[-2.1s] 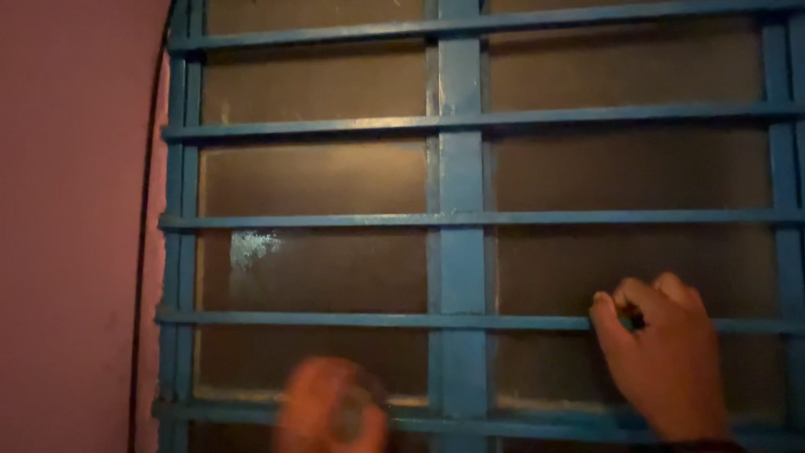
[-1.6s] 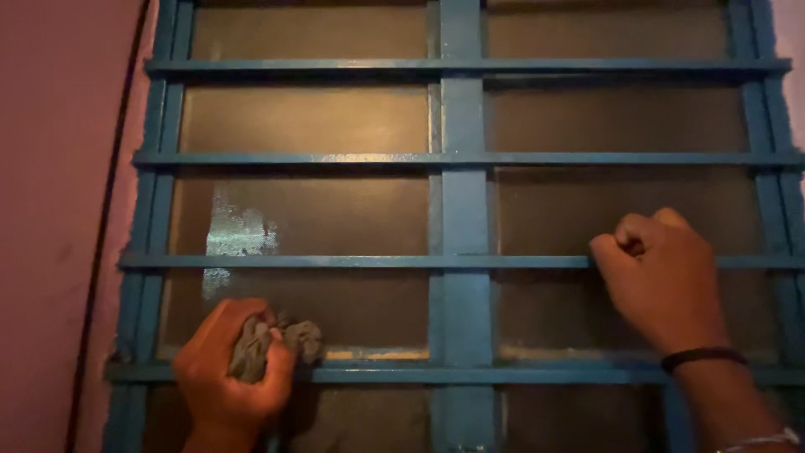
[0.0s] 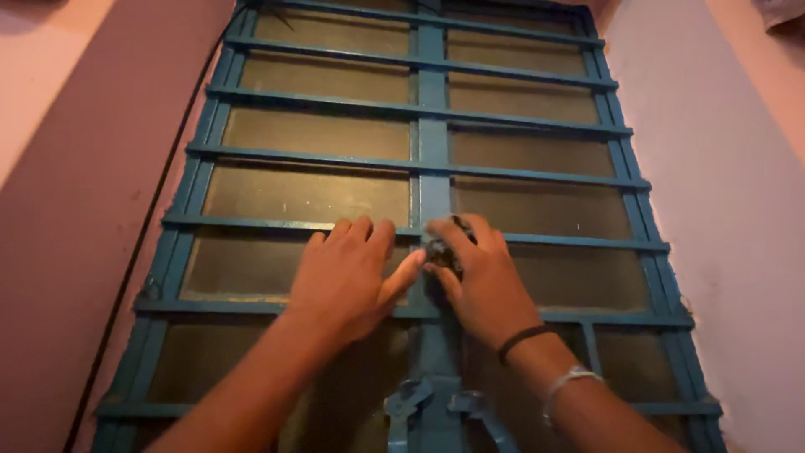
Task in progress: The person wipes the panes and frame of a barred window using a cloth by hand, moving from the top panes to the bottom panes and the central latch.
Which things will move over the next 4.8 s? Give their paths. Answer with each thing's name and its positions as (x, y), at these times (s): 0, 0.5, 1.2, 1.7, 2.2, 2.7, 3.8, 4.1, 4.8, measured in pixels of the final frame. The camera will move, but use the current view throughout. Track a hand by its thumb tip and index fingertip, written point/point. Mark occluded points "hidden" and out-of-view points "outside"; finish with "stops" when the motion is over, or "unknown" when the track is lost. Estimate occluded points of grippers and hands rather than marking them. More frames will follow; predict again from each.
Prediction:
crumpled gray cloth: (445, 248) (504, 279) (536, 283) (590, 288) (484, 281) (570, 272) (476, 283) (595, 282) (509, 308)
left hand: (417, 255)/(382, 247) (357, 314)/(338, 301) (330, 326)/(333, 306) (342, 333)/(342, 312) (360, 330)/(348, 299) (346, 324)/(340, 297) (334, 314)/(333, 300) (335, 314)/(333, 302) (335, 331)/(333, 305)
right hand: (429, 270)/(431, 229) (491, 289)/(492, 261) (523, 283)/(528, 271) (587, 296)/(588, 280) (478, 295)/(472, 278) (555, 273)/(570, 261) (460, 287)/(463, 271) (593, 290)/(591, 270) (482, 328)/(487, 293)

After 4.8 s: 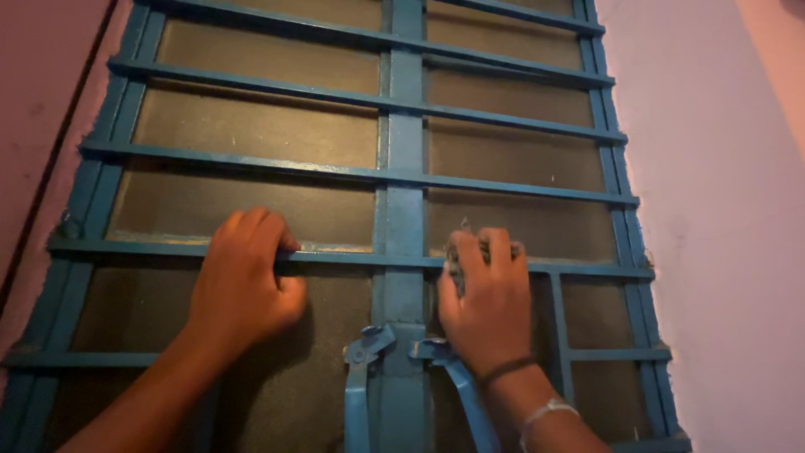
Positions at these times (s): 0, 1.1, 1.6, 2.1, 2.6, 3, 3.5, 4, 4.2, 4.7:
crumpled gray cloth: (475, 255) (513, 364) (515, 302) (551, 337) (585, 301) (591, 296) (662, 314) (594, 340) (530, 331) (477, 373)
left hand: (287, 277)/(285, 249) (286, 306)/(284, 244) (287, 307)/(284, 244) (287, 305)/(286, 244) (295, 308)/(289, 242) (301, 314)/(289, 246) (301, 314)/(291, 245) (312, 319)/(289, 240) (349, 321)/(295, 249) (367, 386)/(328, 351)
right hand: (446, 276)/(454, 239) (524, 399)/(501, 352) (523, 325)/(497, 291) (570, 363)/(538, 333) (575, 307)/(576, 292) (582, 293)/(591, 284) (636, 347)/(635, 322) (583, 317)/(578, 323) (529, 306)/(531, 292) (467, 369)/(472, 339)

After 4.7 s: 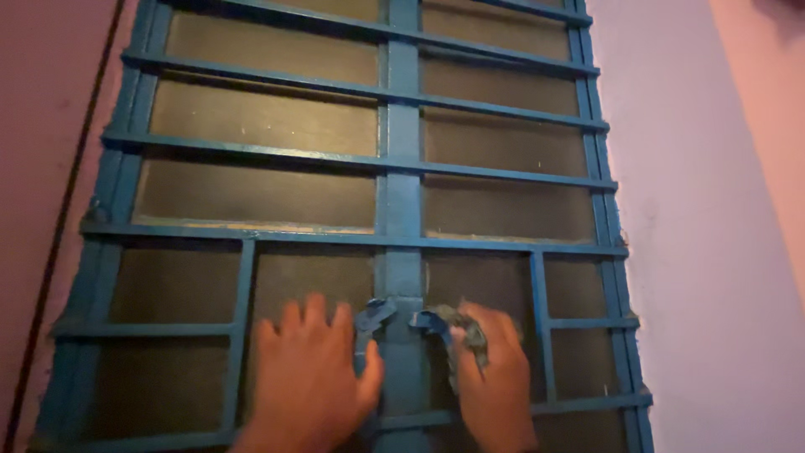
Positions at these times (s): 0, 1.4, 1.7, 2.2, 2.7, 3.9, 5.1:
crumpled gray cloth: (465, 340) (450, 328) (461, 336) (449, 326) (439, 321) (467, 351) (342, 390)
left hand: (370, 352)/(335, 323) (383, 339)/(377, 364) (385, 343)/(379, 362) (385, 344)/(378, 362) (385, 344)/(378, 360) (387, 352)/(379, 369) (248, 323)/(224, 304)
right hand: (457, 337)/(462, 312) (449, 327)/(456, 312) (458, 333)/(467, 321) (448, 327)/(450, 312) (440, 324)/(448, 313) (464, 350)/(466, 337) (357, 409)/(340, 359)

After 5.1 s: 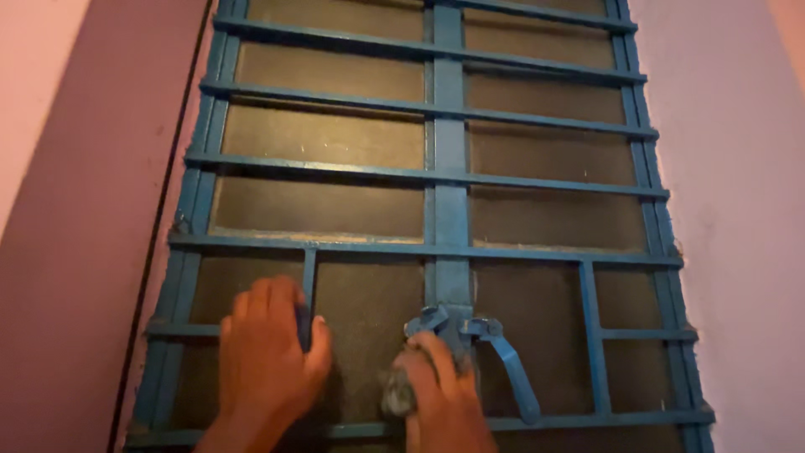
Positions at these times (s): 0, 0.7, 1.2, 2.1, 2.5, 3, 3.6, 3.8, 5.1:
crumpled gray cloth: (401, 389) (416, 392) (407, 336) (530, 291) (529, 367) (533, 372) (493, 277) (488, 272) (372, 267)
left hand: (318, 322)/(297, 304) (313, 338)/(291, 319) (312, 338)/(290, 317) (309, 350)/(295, 321) (313, 349)/(296, 310) (314, 353)/(296, 315) (313, 349)/(296, 309) (318, 329)/(283, 282) (386, 293)/(380, 274)
right hand: (416, 407)/(399, 358) (416, 397)/(414, 365) (410, 367)/(407, 316) (538, 324)/(540, 279) (564, 406)/(529, 371) (564, 393)/(532, 377) (487, 280)/(500, 272) (474, 263)/(486, 251) (486, 239)/(491, 244)

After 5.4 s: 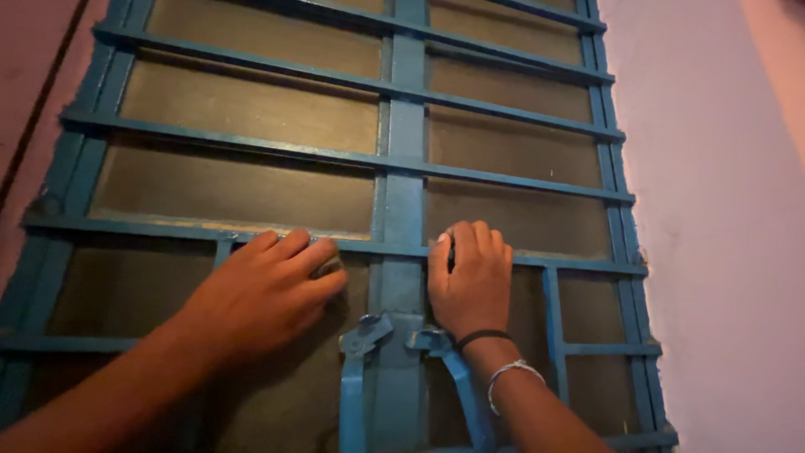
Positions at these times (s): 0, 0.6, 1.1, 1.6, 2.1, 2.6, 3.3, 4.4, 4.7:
crumpled gray cloth: (324, 262) (255, 235) (185, 273) (173, 260) (131, 284) (111, 327) (84, 382) (295, 413) (318, 415)
left hand: (319, 306)/(336, 281) (248, 272)/(256, 240) (179, 286)/(171, 262) (202, 290)/(198, 266) (139, 292)/(121, 264) (115, 398)/(118, 363) (76, 390)/(76, 337) (310, 426)/(325, 394) (305, 441)/(316, 382)

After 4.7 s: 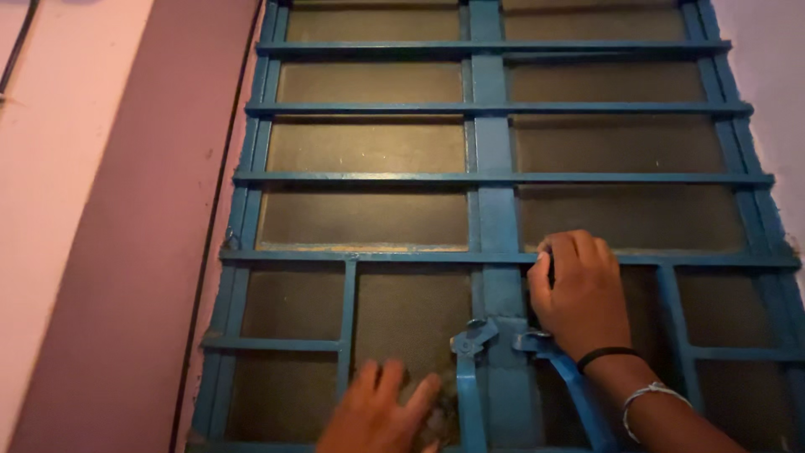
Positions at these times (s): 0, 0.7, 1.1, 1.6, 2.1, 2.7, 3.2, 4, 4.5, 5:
crumpled gray cloth: (434, 409) (434, 333) (430, 331) (418, 312) (461, 311) (426, 380) (417, 331) (400, 314) (556, 309) (563, 351)
left hand: (425, 431)/(429, 379) (415, 369)/(426, 330) (420, 368)/(418, 316) (404, 327)/(402, 289) (435, 324)/(459, 304) (403, 396)/(427, 365) (391, 355)/(402, 303) (396, 304)/(399, 287) (467, 344)/(455, 349) (476, 356)/(453, 344)
right hand: (540, 261)/(546, 251) (541, 264)/(547, 253) (545, 263)/(549, 252) (546, 266)/(550, 253) (546, 266)/(548, 253) (549, 280)/(551, 257) (549, 294)/(556, 248) (399, 375)/(397, 286) (541, 312)/(555, 325) (534, 371)/(565, 339)

